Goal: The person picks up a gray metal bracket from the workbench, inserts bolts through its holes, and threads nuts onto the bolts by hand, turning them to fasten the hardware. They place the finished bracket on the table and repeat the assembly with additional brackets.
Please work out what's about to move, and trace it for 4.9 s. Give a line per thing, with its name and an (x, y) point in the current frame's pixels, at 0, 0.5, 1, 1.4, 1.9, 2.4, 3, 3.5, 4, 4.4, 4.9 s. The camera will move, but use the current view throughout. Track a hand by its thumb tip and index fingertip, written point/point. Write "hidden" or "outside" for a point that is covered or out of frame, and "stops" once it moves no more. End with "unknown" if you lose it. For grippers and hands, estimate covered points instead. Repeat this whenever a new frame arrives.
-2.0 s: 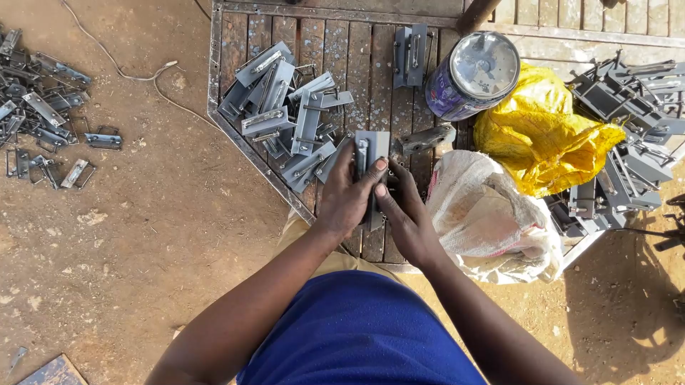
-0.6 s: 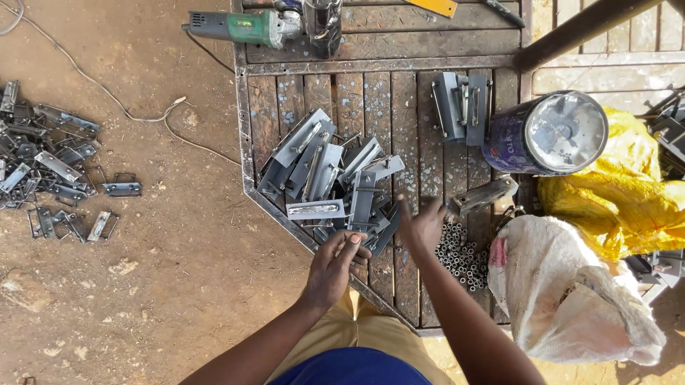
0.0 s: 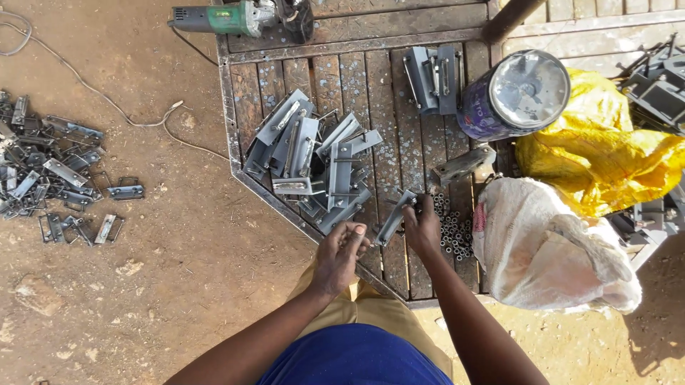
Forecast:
gray metal bracket with bolts: (395, 217) (417, 266) (388, 286) (372, 298) (378, 311) (368, 310) (338, 306) (331, 310) (344, 290) (346, 302) (351, 315)
small steel hex nut: hidden hidden hidden hidden hidden (438, 268) (375, 303) (370, 301) (378, 300) (386, 310) (387, 324)
left hand: (360, 227)/(366, 230) (445, 260)/(429, 241) (390, 272)/(400, 280) (380, 287)/(379, 280) (396, 303)/(388, 299) (387, 303)/(377, 294) (354, 301)/(345, 291) (354, 303)/(351, 297) (362, 293)/(355, 280) (373, 305)/(369, 292) (374, 324)/(367, 309)
right hand: (408, 207)/(415, 200) (443, 245)/(427, 221) (439, 272)/(452, 268) (439, 267)/(445, 264) (449, 256)/(451, 252) (439, 274)/(433, 265) (377, 313)/(378, 296) (375, 312)/(377, 299) (385, 297)/(379, 317) (383, 319)/(387, 307) (391, 317)/(391, 345)

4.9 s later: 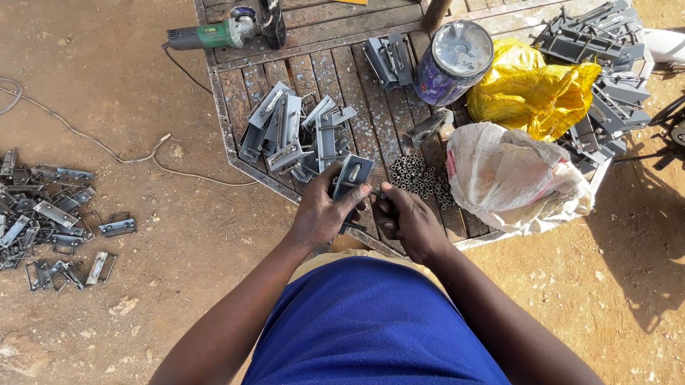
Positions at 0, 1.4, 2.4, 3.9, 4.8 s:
gray metal bracket with bolts: (349, 192) (370, 195) (372, 184) (382, 180) (379, 181)
small steel hex nut: (379, 192) (398, 194) (403, 181) (414, 177) (404, 180)
left hand: (367, 180)/(360, 179) (385, 182)/(379, 183) (391, 167)/(386, 170) (399, 159)/(390, 162) (400, 166)/(393, 169)
right hand: (381, 185)/(385, 209) (401, 198)/(401, 194) (403, 190)/(405, 178) (421, 154)/(415, 201) (405, 175)/(398, 183)

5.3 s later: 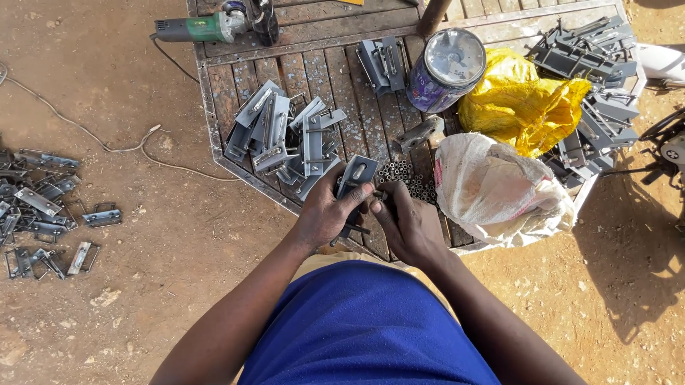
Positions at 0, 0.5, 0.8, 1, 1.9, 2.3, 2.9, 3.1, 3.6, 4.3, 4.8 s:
gray metal bracket with bolts: (353, 194) (353, 196) (354, 199) (350, 199) (336, 199) (337, 198) (344, 189) stops
small steel hex nut: (382, 196) (380, 197) (382, 199) (382, 196) (357, 171) (360, 171) (370, 167) (366, 162) stops
left hand: (374, 180)/(370, 181) (370, 181)/(369, 181) (369, 186)/(370, 185) (365, 183)/(367, 182) (359, 216)/(335, 176) (358, 217)/(337, 173) (361, 213)/(343, 156) (358, 207)/(339, 156) (354, 203)/(332, 154) (358, 211)/(339, 153) (361, 208)/(342, 153)
right hand: (374, 205)/(378, 193) (381, 197)/(378, 222) (384, 196)/(380, 208) (399, 177)/(383, 193) (380, 214)/(370, 205) (374, 221)/(368, 207) (377, 200)/(363, 214) (382, 201)/(373, 212) (376, 213)/(373, 198) (376, 193)/(374, 225) (383, 193)/(371, 213)

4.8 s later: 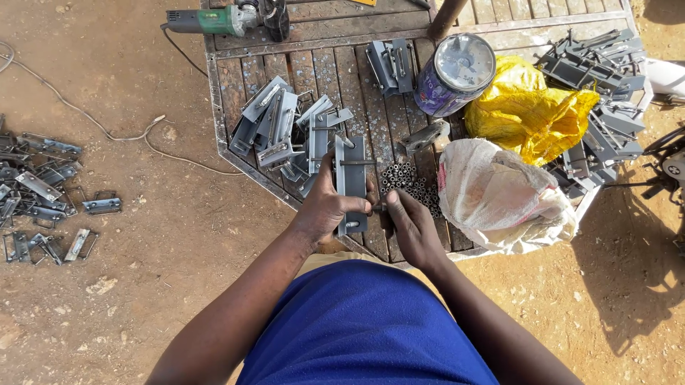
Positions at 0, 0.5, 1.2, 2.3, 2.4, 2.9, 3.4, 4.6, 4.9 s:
gray metal bracket with bolts: (351, 184) (353, 186) (359, 188) (369, 196) (367, 195) (346, 217) (348, 208) (350, 219) (349, 224)
small steel hex nut: (377, 161) (380, 162) (387, 166) (397, 176) (393, 175) hidden hidden hidden hidden
small steel hex nut: (383, 207) (384, 209) (387, 212) (395, 220) (391, 217) hidden hidden hidden hidden
left hand: (368, 208)/(351, 152) (368, 210)/(354, 156) (376, 213)/(362, 163) (387, 185)/(365, 160) (360, 165)/(365, 159) (337, 188)/(324, 180) (361, 185)/(338, 179) (338, 175)/(348, 182) (343, 179)/(352, 186)
right hand: (391, 194)/(377, 213) (380, 215)/(386, 194) (398, 193)/(387, 216) (409, 191)/(392, 220) (399, 195)/(392, 207) (418, 166)/(418, 159) (417, 174)/(417, 173) (376, 195)/(371, 181) (378, 198)/(372, 187)

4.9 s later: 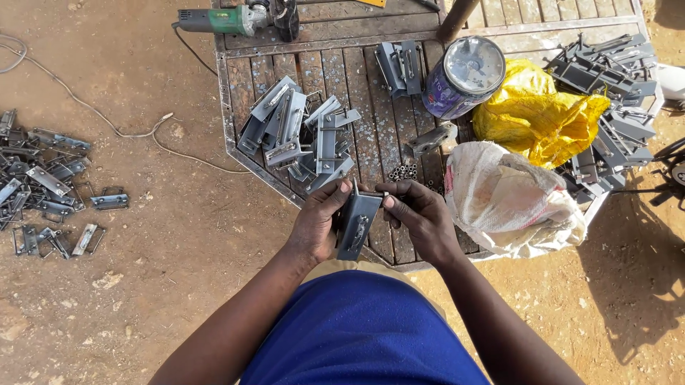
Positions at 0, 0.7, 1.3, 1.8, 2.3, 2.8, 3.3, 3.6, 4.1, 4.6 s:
gray metal bracket with bolts: (359, 225) (352, 215) (363, 209) (361, 208) (366, 207) (365, 212) (366, 214) (363, 211) (366, 208) (348, 190)
small steel hex nut: (385, 195) (381, 187) (394, 188) (392, 186) (397, 188) (395, 191) (395, 185) (395, 185) (395, 180) hidden
left hand: (353, 180)/(362, 187) (346, 170)/(355, 176) (362, 165)/(372, 173) (361, 162)/(373, 173) (363, 158)/(376, 168) (362, 163)/(375, 176) (363, 163)/(377, 176) (360, 162)/(373, 172) (364, 155)/(380, 169) (347, 156)/(354, 172)
right hand: (388, 200)/(381, 188) (381, 187)/(379, 177) (396, 169)/(394, 204) (396, 166)/(393, 211) (410, 187)/(386, 212) (412, 172)/(395, 195) (396, 178)/(390, 190) (407, 166)/(398, 210) (408, 175)/(395, 193) (397, 208)/(392, 195)

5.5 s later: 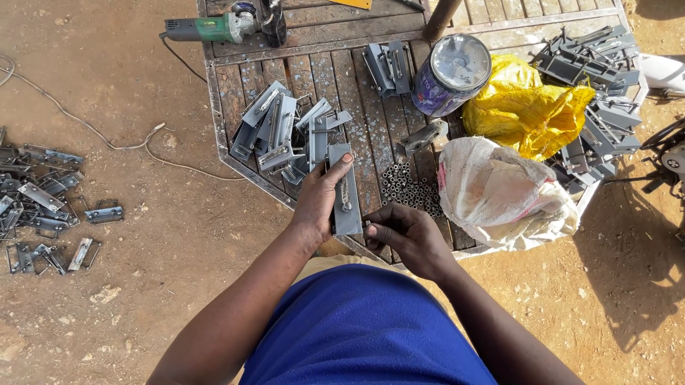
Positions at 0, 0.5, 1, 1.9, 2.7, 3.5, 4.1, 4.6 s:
gray metal bracket with bolts: (345, 190) (350, 187) (351, 184) (360, 178) (353, 190) (388, 185) (390, 180) (387, 113)
small steel hex nut: (367, 224) (374, 219) (373, 218) (383, 214) (381, 221) (422, 210) hidden hidden
left hand: (353, 150)/(346, 157) (358, 147)/(352, 149) (360, 143)/(352, 142) (370, 136)/(358, 138) (360, 151)/(355, 154) (387, 148)/(379, 151) (387, 148)/(381, 160) (390, 105)/(384, 115)
right hand: (367, 229)/(365, 227) (375, 207)/(367, 231) (376, 218)/(368, 215) (383, 219)/(383, 214) (382, 220)/(378, 227) (429, 209)/(419, 216) (437, 183)/(423, 184) (381, 129)/(389, 115)

